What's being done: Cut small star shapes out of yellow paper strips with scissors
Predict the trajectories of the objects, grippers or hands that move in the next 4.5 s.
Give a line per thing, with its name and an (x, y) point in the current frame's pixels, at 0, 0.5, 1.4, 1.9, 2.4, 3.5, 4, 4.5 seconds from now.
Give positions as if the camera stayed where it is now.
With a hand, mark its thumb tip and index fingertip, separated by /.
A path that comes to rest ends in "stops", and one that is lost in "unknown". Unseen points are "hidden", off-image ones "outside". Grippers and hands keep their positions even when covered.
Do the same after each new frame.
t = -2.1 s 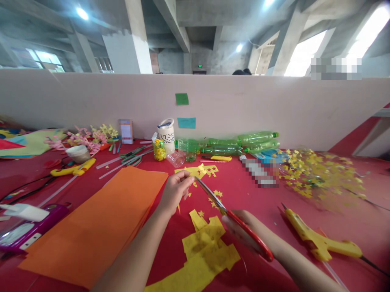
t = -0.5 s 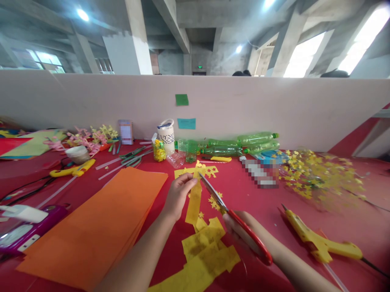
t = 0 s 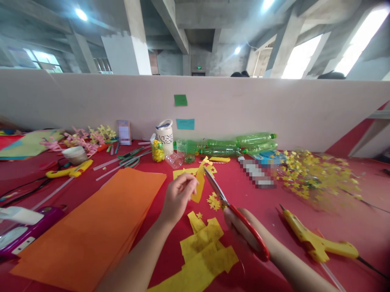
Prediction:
red-handled scissors: (225, 204) (224, 208) (222, 213) stops
yellow paper strip: (199, 182) (181, 174) (170, 175) (175, 173) (173, 173) (171, 190) (172, 190) (170, 183)
left hand: (199, 182)/(199, 188) (201, 182)/(202, 195) (191, 178)/(193, 189) (191, 177)/(193, 192) (191, 177)/(192, 191) (194, 181)/(198, 194) (195, 181)/(199, 194) (192, 180)/(197, 190)
right hand: (222, 207)/(233, 230) (218, 212)/(232, 231) (217, 222)/(232, 236) (219, 219)/(233, 237) (218, 217)/(233, 236) (218, 219)/(229, 239) (218, 214)/(230, 238) (216, 217)/(234, 236)

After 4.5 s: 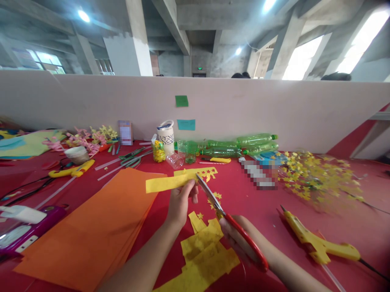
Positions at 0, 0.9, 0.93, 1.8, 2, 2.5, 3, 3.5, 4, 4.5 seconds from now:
yellow paper strip: (171, 183) (189, 163) (189, 163) (190, 164) (190, 162) (191, 163) (178, 166) (173, 176) (173, 175) (177, 170)
left hand: (193, 180)/(197, 191) (192, 178)/(191, 188) (192, 178)/(191, 188) (191, 178)/(189, 189) (190, 178)/(188, 190) (190, 179)/(187, 189) (192, 180)/(192, 189) (195, 183)/(196, 195) stops
right hand: (217, 217)/(234, 237) (218, 220)/(233, 239) (218, 220)/(233, 239) (217, 226)/(235, 238) (217, 228)/(235, 238) (217, 228)/(235, 238) (219, 220)/(233, 237) (219, 222)/(233, 238) (219, 218)/(234, 237) (219, 218)/(234, 236)

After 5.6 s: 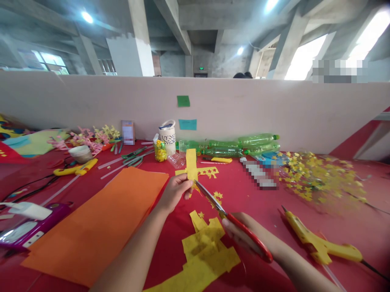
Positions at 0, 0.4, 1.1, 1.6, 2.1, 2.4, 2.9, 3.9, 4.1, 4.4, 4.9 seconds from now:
yellow paper strip: (192, 165) (182, 168) (177, 168) (178, 170) (187, 163) (197, 160) (204, 169) (208, 173) (208, 176) (207, 177) (207, 171)

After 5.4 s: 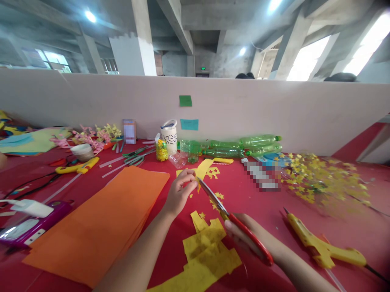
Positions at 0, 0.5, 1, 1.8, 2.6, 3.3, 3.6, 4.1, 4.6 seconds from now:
red-handled scissors: (225, 213) (226, 214) (225, 213) (224, 213) (228, 207) (233, 206) (232, 202) (233, 197) (244, 188)
yellow paper strip: (203, 169) (199, 185) (198, 188) (198, 189) (199, 190) (219, 212) (218, 208) (218, 202) (224, 193)
left hand: (197, 181)/(197, 190) (197, 183)/(197, 193) (199, 183)/(198, 192) (198, 184)/(199, 193) (199, 184)/(198, 195) (220, 217)/(212, 222) (212, 203)/(205, 211) (209, 197)/(205, 204) (212, 184)/(208, 193)
right hand: (223, 222)/(238, 237) (225, 222)/(240, 240) (223, 216)/(236, 238) (222, 218)/(238, 239) (225, 210)/(234, 229) (224, 217)/(228, 217) (226, 215)/(228, 214) (228, 211)/(225, 206) (235, 198)/(234, 196)

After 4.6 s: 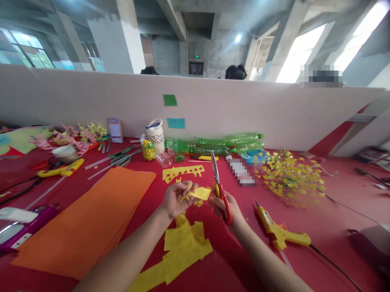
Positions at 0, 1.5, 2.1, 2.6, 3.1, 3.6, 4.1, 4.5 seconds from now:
red-handled scissors: (219, 187) (227, 183) (212, 195) (209, 194) (214, 191) (207, 203) stops
yellow paper strip: (200, 193) (202, 191) (196, 189) (192, 191) (184, 197) (166, 186) (166, 185) (165, 182)
left hand: (188, 186)/(184, 194) (197, 202)/(198, 197) (201, 194)/(199, 205) (205, 207)/(204, 213) (200, 196)/(198, 211) (184, 178)/(187, 187) (185, 179)/(186, 193) (185, 178)/(189, 187)
right hand: (210, 197)/(210, 194) (214, 200)/(214, 191) (203, 206)/(208, 201) (203, 207)/(206, 203) (207, 201)/(213, 202) (200, 213)/(213, 220) stops

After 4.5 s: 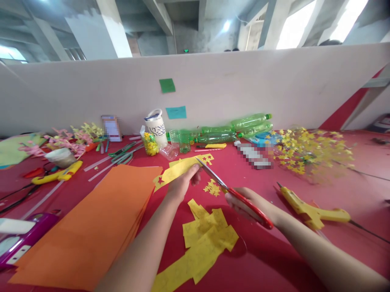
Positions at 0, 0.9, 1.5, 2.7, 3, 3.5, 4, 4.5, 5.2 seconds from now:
red-handled scissors: (227, 189) (226, 190) (222, 192) (220, 194) (220, 194) (222, 194) (225, 192) stops
yellow paper strip: (175, 171) (174, 169) (180, 183) (180, 184) (176, 180) (173, 155) (179, 150) (183, 154) (184, 154)
left hand: (197, 164)/(202, 174) (196, 166)/(200, 175) (197, 163)/(202, 179) (196, 165)/(201, 183) (194, 164)/(201, 176) (190, 160)/(194, 167) (191, 162)/(193, 168) stops
right hand: (223, 198)/(236, 208) (224, 197)/(237, 207) (218, 202)/(230, 214) (213, 201)/(225, 217) (213, 201)/(229, 216) (215, 201)/(231, 214) (222, 202)/(239, 216) (223, 198)/(235, 216) (222, 198)/(239, 214)

